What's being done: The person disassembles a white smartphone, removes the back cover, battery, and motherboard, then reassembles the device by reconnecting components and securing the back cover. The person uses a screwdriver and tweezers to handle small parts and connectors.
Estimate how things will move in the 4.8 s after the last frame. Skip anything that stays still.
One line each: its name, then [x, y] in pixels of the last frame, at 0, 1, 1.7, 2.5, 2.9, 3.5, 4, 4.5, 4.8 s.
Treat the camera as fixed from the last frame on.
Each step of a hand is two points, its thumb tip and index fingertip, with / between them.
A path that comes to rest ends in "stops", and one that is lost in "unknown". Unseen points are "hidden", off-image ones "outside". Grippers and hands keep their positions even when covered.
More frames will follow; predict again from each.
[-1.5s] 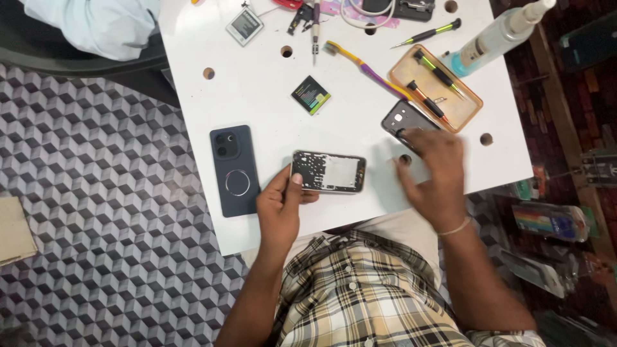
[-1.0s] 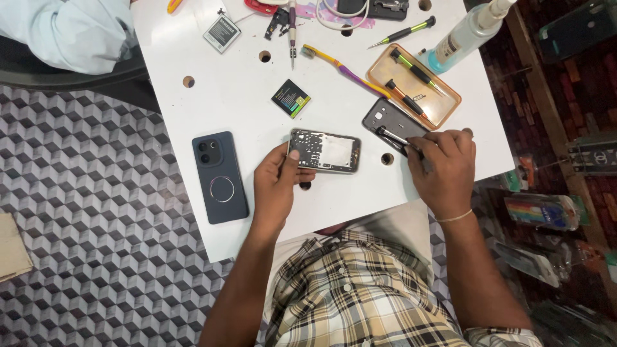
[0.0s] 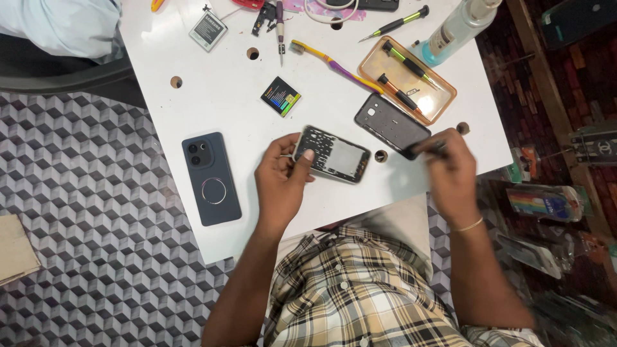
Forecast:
white smartphone body with black inner frame: [332, 155] [320, 129] [318, 162] [324, 150] [329, 152] [326, 150] [325, 155] [329, 159] [330, 158]
silver screwdriver with black cap: [436, 148] [407, 159] [351, 147] [367, 125] [368, 127] [365, 121] [313, 117] [318, 116] [324, 113]
left hand: [310, 151]/[304, 135] [288, 152]/[290, 141] [322, 157]/[289, 123] [322, 141]/[305, 113] [328, 142]/[309, 117] [312, 129]/[307, 119] [305, 126]/[307, 118] [313, 142]/[318, 127] [314, 137]/[320, 129]
right hand: [426, 159]/[420, 151] [394, 152]/[396, 143] [325, 151]/[325, 155] [350, 127]/[341, 136] [352, 119]/[349, 133] [346, 119]/[339, 127] [313, 120]/[322, 117] [314, 119]/[328, 120] [321, 118]/[336, 119]

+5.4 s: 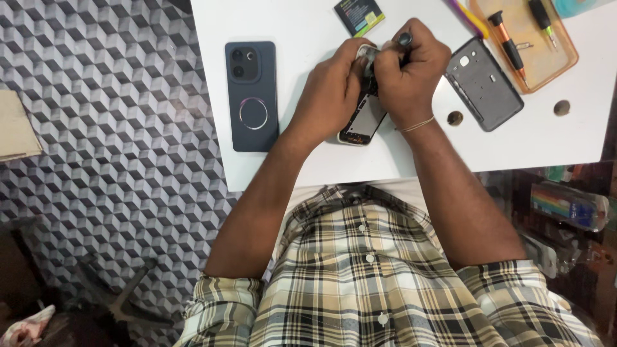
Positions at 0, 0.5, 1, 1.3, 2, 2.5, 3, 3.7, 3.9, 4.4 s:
white smartphone body with black inner frame: [366, 96] [365, 94] [365, 93] [375, 93] [352, 91] [367, 96] [371, 93] [369, 92] [368, 91] [361, 98]
silver screwdriver with black cap: [397, 46] [408, 56] [410, 49] [437, 15] [430, 101] [394, 148] [396, 150] [394, 150] [395, 150] [373, 108]
left hand: [359, 63]/[367, 45] [360, 58]/[366, 44] [364, 59]/[370, 40] [382, 59]/[383, 42] [396, 139]/[387, 101] [336, 136]/[312, 95] [336, 134]/[315, 99] [337, 133]/[314, 94] [335, 133]/[311, 91] [332, 130]/[321, 91]
right hand: [392, 44]/[399, 58] [398, 47]/[405, 63] [395, 43]/[402, 61] [407, 29]/[421, 19] [402, 92]/[409, 80] [389, 133]/[388, 123] [393, 131]/[393, 125] [387, 129]/[391, 124] [389, 128]/[392, 121] [376, 119]/[370, 78]

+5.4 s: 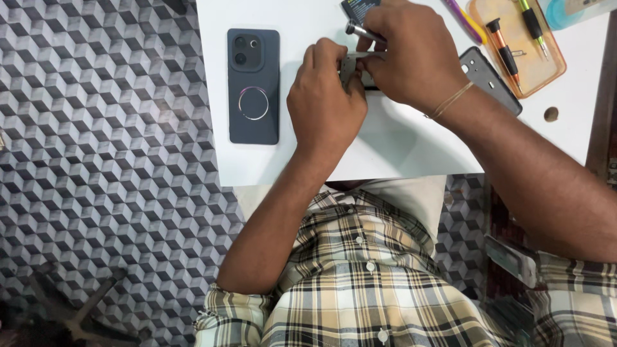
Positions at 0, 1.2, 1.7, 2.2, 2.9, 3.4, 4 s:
white smartphone body with black inner frame: [371, 77] [376, 34] [376, 42] [382, 49] [390, 64] [371, 101] [368, 104]
silver screwdriver with black cap: [368, 35] hidden hidden hidden [385, 138] [425, 105] [411, 115]
teal phone motherboard: [351, 66] [337, 21] [336, 31] [341, 31] [332, 19] stops
left hand: [352, 75]/[340, 58] [350, 40]/[334, 8] [348, 48]/[334, 36] [357, 50]/[337, 43] [344, 103]/[345, 99] [314, 133]/[326, 113] [369, 143]/[332, 53]
right hand: [365, 61]/[371, 49] [357, 40]/[354, 19] unknown

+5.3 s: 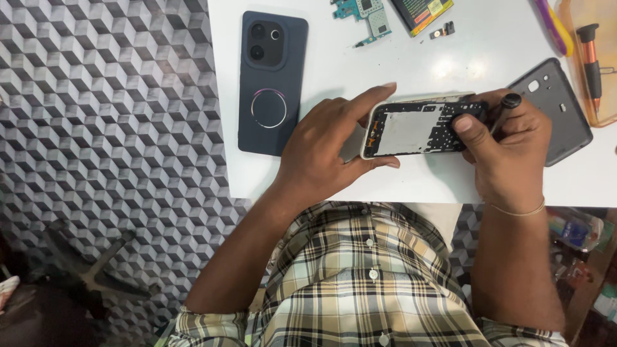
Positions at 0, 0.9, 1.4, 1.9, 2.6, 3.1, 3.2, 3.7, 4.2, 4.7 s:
white smartphone body with black inner frame: [424, 127] [422, 118] [418, 117] [409, 129] [407, 142] [408, 141] [407, 140] [419, 116] [387, 112] [391, 118]
silver screwdriver with black cap: [502, 116] [484, 121] [423, 105] [421, 140] [425, 149] [423, 145] [422, 144] [458, 138] [423, 161] [524, 94]
left hand: [401, 170]/[388, 86] [371, 103]/[386, 101] [368, 106]/[380, 98] [369, 100]/[382, 119] [377, 97]/[379, 131] [378, 91]/[377, 118] [377, 90]/[380, 116] [354, 115]/[365, 111] [397, 144]/[371, 113] [395, 145]/[382, 107]
right hand: [461, 119]/[469, 112] [425, 124]/[468, 128] [380, 134]/[443, 118] [385, 138]/[449, 145] [384, 146]/[446, 150] [392, 142]/[450, 155] [391, 143]/[449, 154] [442, 133]/[463, 122] [429, 130]/[429, 124] [491, 74]/[481, 61]

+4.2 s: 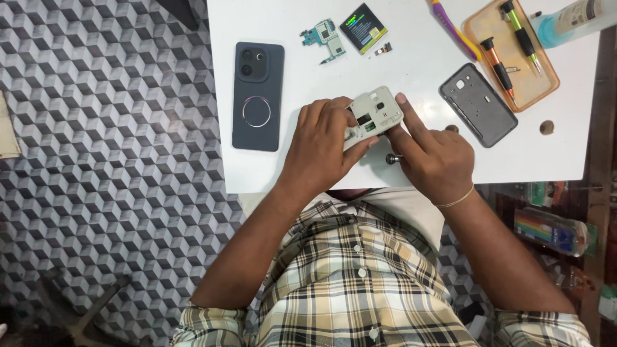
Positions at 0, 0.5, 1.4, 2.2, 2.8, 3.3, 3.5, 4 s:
silver screwdriver with black cap: [395, 158] [459, 96] [463, 111] [437, 176] [421, 166] [436, 155] [472, 154] [470, 93]
teal phone motherboard: [324, 40] [324, 40] [419, 84] [427, 123] [405, 107] [406, 106] [427, 105] [422, 108]
left hand: [373, 145]/[349, 120] [372, 147]/[357, 113] [371, 152]/[344, 113] [363, 144]/[330, 113] [358, 144]/[325, 113] [367, 149]/[333, 114] [366, 148]/[333, 113] [372, 153]/[341, 118]
right hand: [397, 133]/[397, 127] [434, 84]/[425, 74] [440, 92]/[445, 93] [431, 134]/[440, 138] [411, 132]/[401, 128] [415, 122]/[409, 118] [440, 112]/[441, 117] [430, 100]/[442, 89]

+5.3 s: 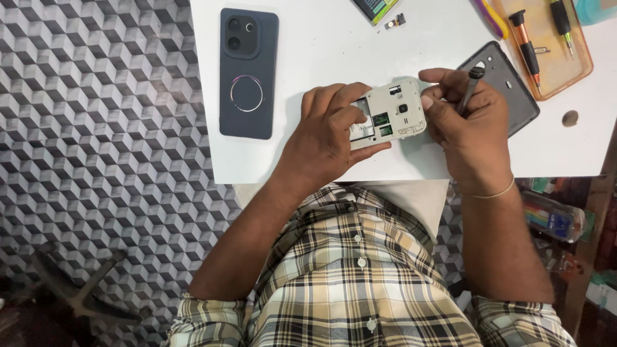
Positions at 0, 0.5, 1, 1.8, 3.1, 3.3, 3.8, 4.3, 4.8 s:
silver screwdriver with black cap: [469, 92] [461, 96] [460, 122] [449, 113] [452, 111] [449, 115] [454, 109] [454, 112] [439, 115]
left hand: [387, 147]/[359, 114] [385, 153]/[364, 119] [389, 146]/[360, 100] [382, 143]/[380, 79] [382, 151]/[378, 86] [382, 154]/[377, 85] [377, 153]/[382, 87] stops
right hand: [424, 99]/[426, 80] [422, 96]/[420, 91] [421, 121]/[421, 104] [408, 113]/[412, 109] [421, 116]/[415, 106] [415, 117]/[413, 105] [416, 115]/[407, 108] [408, 119]/[409, 108] [405, 125]/[407, 109]

